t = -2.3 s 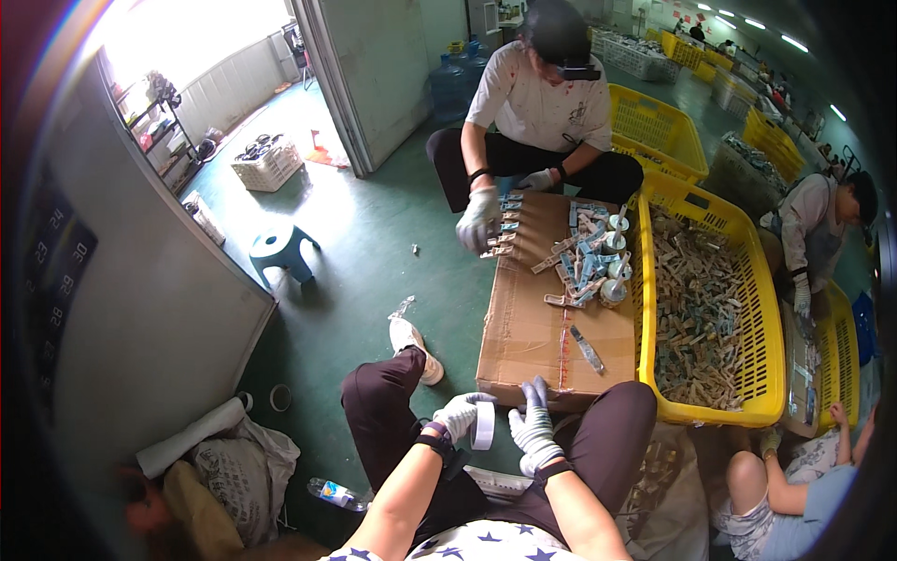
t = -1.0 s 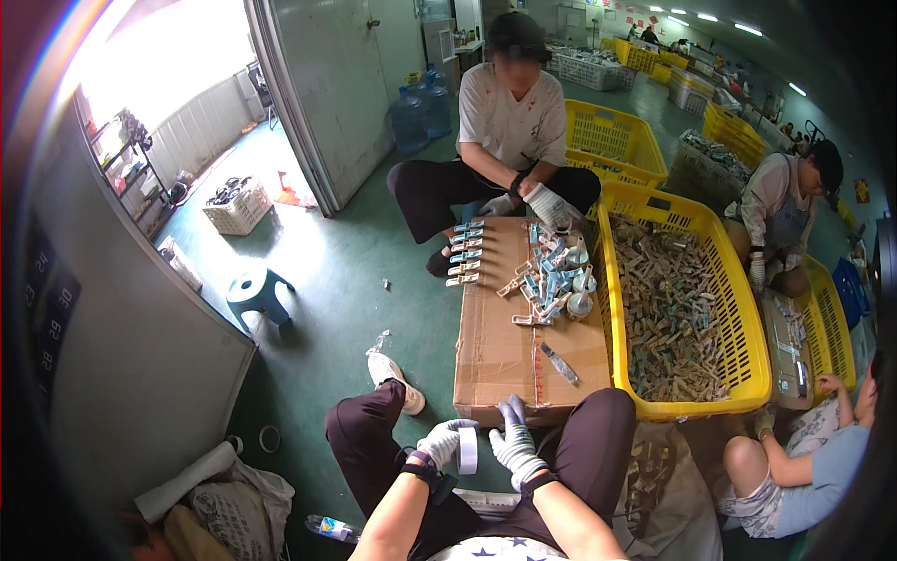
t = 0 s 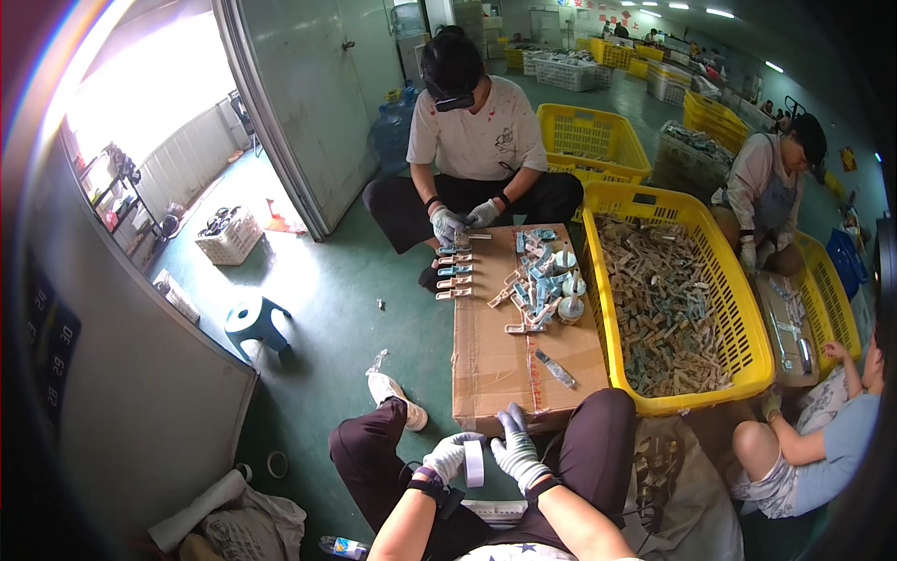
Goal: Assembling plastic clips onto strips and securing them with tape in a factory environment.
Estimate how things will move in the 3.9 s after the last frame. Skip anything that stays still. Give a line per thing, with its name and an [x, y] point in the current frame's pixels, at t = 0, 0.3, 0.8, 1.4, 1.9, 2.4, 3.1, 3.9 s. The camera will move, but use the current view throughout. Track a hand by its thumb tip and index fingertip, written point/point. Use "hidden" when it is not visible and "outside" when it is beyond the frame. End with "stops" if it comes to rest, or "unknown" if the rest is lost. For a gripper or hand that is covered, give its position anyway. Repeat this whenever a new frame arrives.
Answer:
utility knife: [555, 369] [555, 369] [555, 369] [555, 369] [555, 369] [555, 369] [539, 386] [519, 405]

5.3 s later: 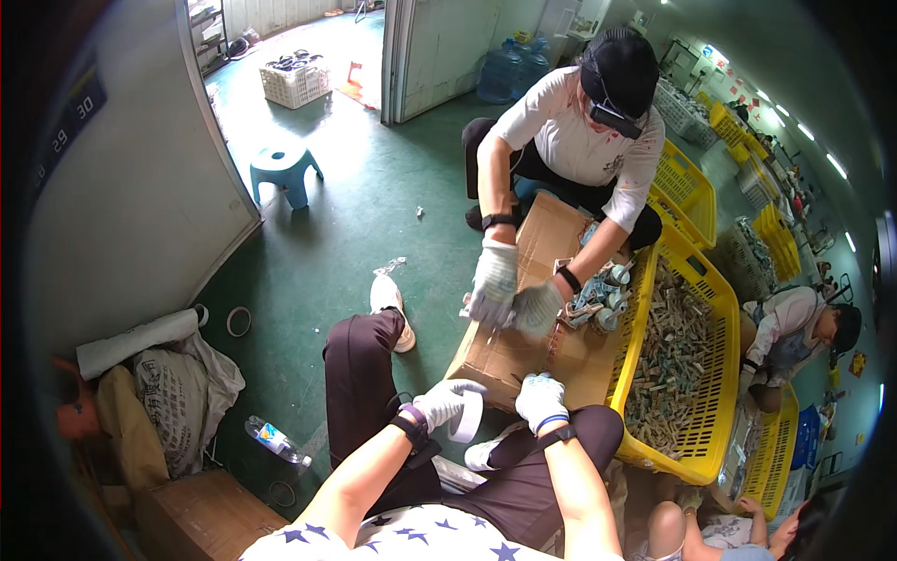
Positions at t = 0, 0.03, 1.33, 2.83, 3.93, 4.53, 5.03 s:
white tape roll: [465, 415] [468, 414] [462, 421] [498, 397] [509, 365] [557, 353] [544, 356]
left hand: [472, 408]/[483, 394] [471, 405]/[482, 390] [473, 411]/[478, 407] [492, 373]/[501, 360] [551, 210]/[531, 190] [564, 221]/[532, 199] [559, 219]/[528, 199]
right hand: [527, 389]/[533, 385] [527, 390]/[533, 386] [481, 386]/[481, 353] [507, 400]/[496, 393] [519, 348]/[509, 337] [548, 381]/[540, 351] [525, 377]/[523, 367]

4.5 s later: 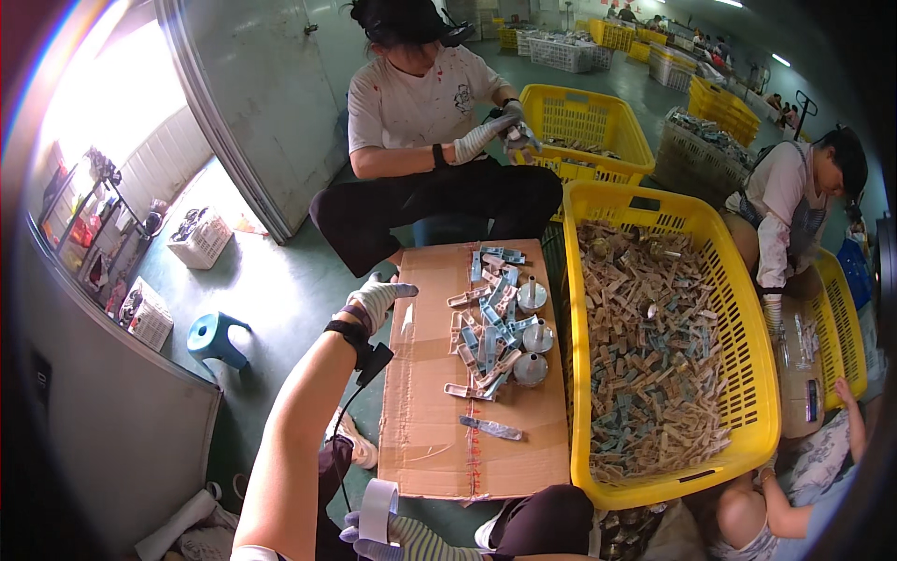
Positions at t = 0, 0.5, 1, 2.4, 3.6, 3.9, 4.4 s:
white tape roll: [378, 512] [375, 512] [379, 510] [397, 524] [404, 518] stops
left hand: [417, 289]/[386, 276] [410, 290]/[382, 279] [410, 283]/[383, 284] [405, 499]/[416, 485] [404, 507]/[417, 498] [404, 501]/[414, 493] [402, 500]/[413, 495]
right hand: [360, 553]/[349, 519] [346, 546]/[342, 535] [354, 542]/[349, 522] [385, 532]/[379, 529] [394, 520]/[390, 512] [422, 511]/[417, 505] [421, 521]/[422, 523]

